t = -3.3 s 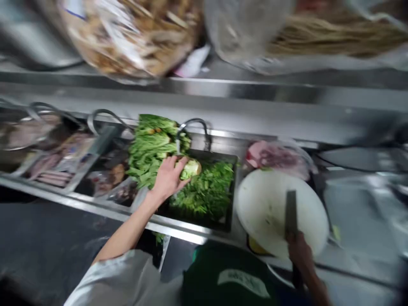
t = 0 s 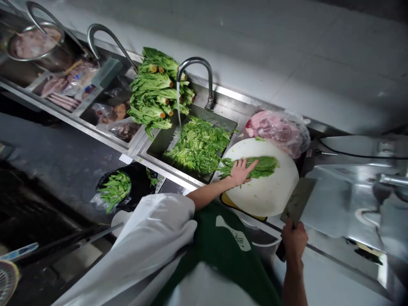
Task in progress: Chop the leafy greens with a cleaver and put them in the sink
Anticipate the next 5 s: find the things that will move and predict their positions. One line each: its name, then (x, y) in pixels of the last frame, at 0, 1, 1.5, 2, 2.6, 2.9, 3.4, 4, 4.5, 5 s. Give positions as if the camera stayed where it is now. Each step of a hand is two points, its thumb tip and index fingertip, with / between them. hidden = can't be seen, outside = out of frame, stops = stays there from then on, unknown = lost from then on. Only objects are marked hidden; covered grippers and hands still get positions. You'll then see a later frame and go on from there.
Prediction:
steel cleaver: (296, 207) (236, 172) (241, 174) (241, 175) (289, 205) (289, 214) (265, 192) (258, 179) (258, 197) (255, 196)
bunch of leafy greens: (249, 167) (251, 168) (258, 165) (258, 165) (254, 164) (250, 174) (251, 169) (250, 169) stops
handful of green leaf trimmings: hidden (228, 179) (204, 178) hidden hidden hidden hidden hidden hidden hidden
left hand: (250, 180)/(255, 160) (231, 175)/(229, 166) (207, 180)/(205, 177) (97, 191)/(83, 195) (263, 177)/(260, 157) (248, 177)/(261, 178) (257, 191)/(258, 188) (253, 190)/(255, 187) (246, 190)/(246, 190) (245, 189)/(245, 189)
right hand: (290, 220)/(290, 221) (241, 189)/(242, 191) (244, 189)/(246, 192) (242, 188)/(247, 191) (284, 221)/(281, 221) (285, 232)/(284, 233) (269, 214)/(269, 215) (261, 196)/(260, 197) (266, 225)/(265, 226) (262, 220)/(261, 219)

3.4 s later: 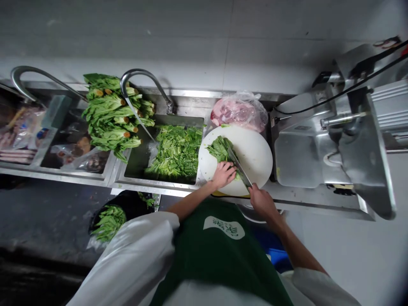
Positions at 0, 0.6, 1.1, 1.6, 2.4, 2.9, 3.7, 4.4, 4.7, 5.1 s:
steel cleaver: (242, 172) (233, 162) (239, 179) (236, 179) (235, 183) (228, 179) (254, 174) (252, 176) (251, 175) (253, 178)
left hand: (234, 173)/(236, 171) (232, 174)/(234, 171) (227, 177)/(228, 176) (226, 176)/(226, 176) (225, 178)/(225, 177) (224, 179)/(225, 177) (229, 173)/(228, 173) (246, 171)/(246, 172) stops
right hand: (249, 190)/(250, 191) (239, 177)/(240, 178) (252, 201)/(252, 202) (247, 198)/(248, 198) (242, 197)/(244, 199) (238, 193)/(240, 195) (261, 192)/(263, 195) (261, 196)/(261, 197) (261, 195)/(261, 197) (259, 194)/(259, 196)

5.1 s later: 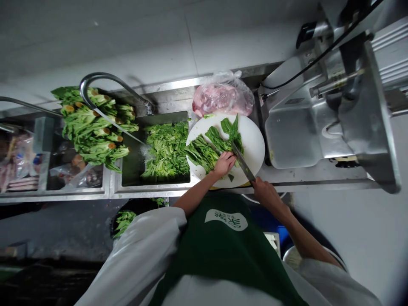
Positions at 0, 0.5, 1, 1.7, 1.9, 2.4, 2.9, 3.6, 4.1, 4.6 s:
steel cleaver: (245, 167) (240, 165) (243, 167) (243, 171) (240, 166) (260, 163) (260, 163) (260, 163) (261, 162) (262, 166)
left hand: (235, 160)/(236, 161) (234, 160)/(236, 160) (233, 160)/(235, 160) (233, 161)/(235, 163) (232, 162)/(233, 164) (207, 166)/(223, 154) (226, 169)/(233, 161) (227, 161)/(234, 164) (229, 160)/(234, 158) (236, 161)/(246, 150)
right hand: (251, 183)/(253, 185) (250, 184)/(252, 185) (250, 184)/(252, 186) (249, 187)/(250, 189) (247, 182)/(248, 185) (264, 182)/(264, 184) (263, 181)/(264, 183) (263, 181)/(264, 183) (263, 180)/(263, 183) (265, 184)/(265, 187)

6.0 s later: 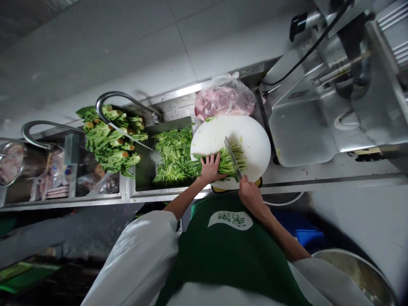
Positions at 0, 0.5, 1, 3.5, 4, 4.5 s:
steel cleaver: (234, 162) (237, 155) (276, 158) hidden (247, 165) (234, 156)
bunch of leafy greens: (217, 164) (208, 161) (219, 160) (193, 175) (207, 166) (213, 160)
left hand: (227, 174)/(220, 153) (218, 170)/(211, 151) (244, 153)/(231, 139) (171, 193)/(175, 187) (219, 175)/(213, 154) (220, 172)/(204, 148)
right hand: (242, 183)/(242, 183) (246, 171)/(247, 173) (277, 174)/(278, 177) unknown

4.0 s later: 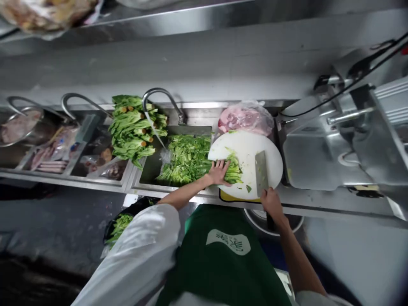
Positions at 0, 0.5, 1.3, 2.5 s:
steel cleaver: (261, 177) (253, 165) (228, 163) (208, 167)
bunch of leafy greens: (224, 170) (232, 166) (234, 164) (200, 158)
left hand: (235, 181)/(231, 161) (236, 178)/(224, 154) (231, 184)/(223, 163) (207, 157)/(204, 147)
right hand: (264, 191)/(264, 193) (260, 186)/(260, 187) (234, 180)/(235, 179) (208, 174)/(209, 176)

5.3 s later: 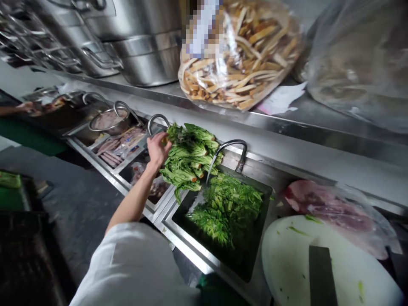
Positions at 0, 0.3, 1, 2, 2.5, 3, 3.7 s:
bunch of leafy greens: (181, 139) (196, 177) (303, 251) (306, 269) (304, 268) (307, 265) (311, 282)
left hand: (170, 140)/(170, 135) (181, 179)/(179, 172) (305, 304)/(327, 289) (352, 290)/(336, 275) (347, 301)/(341, 275) (346, 268)/(339, 253) outside/(322, 283)

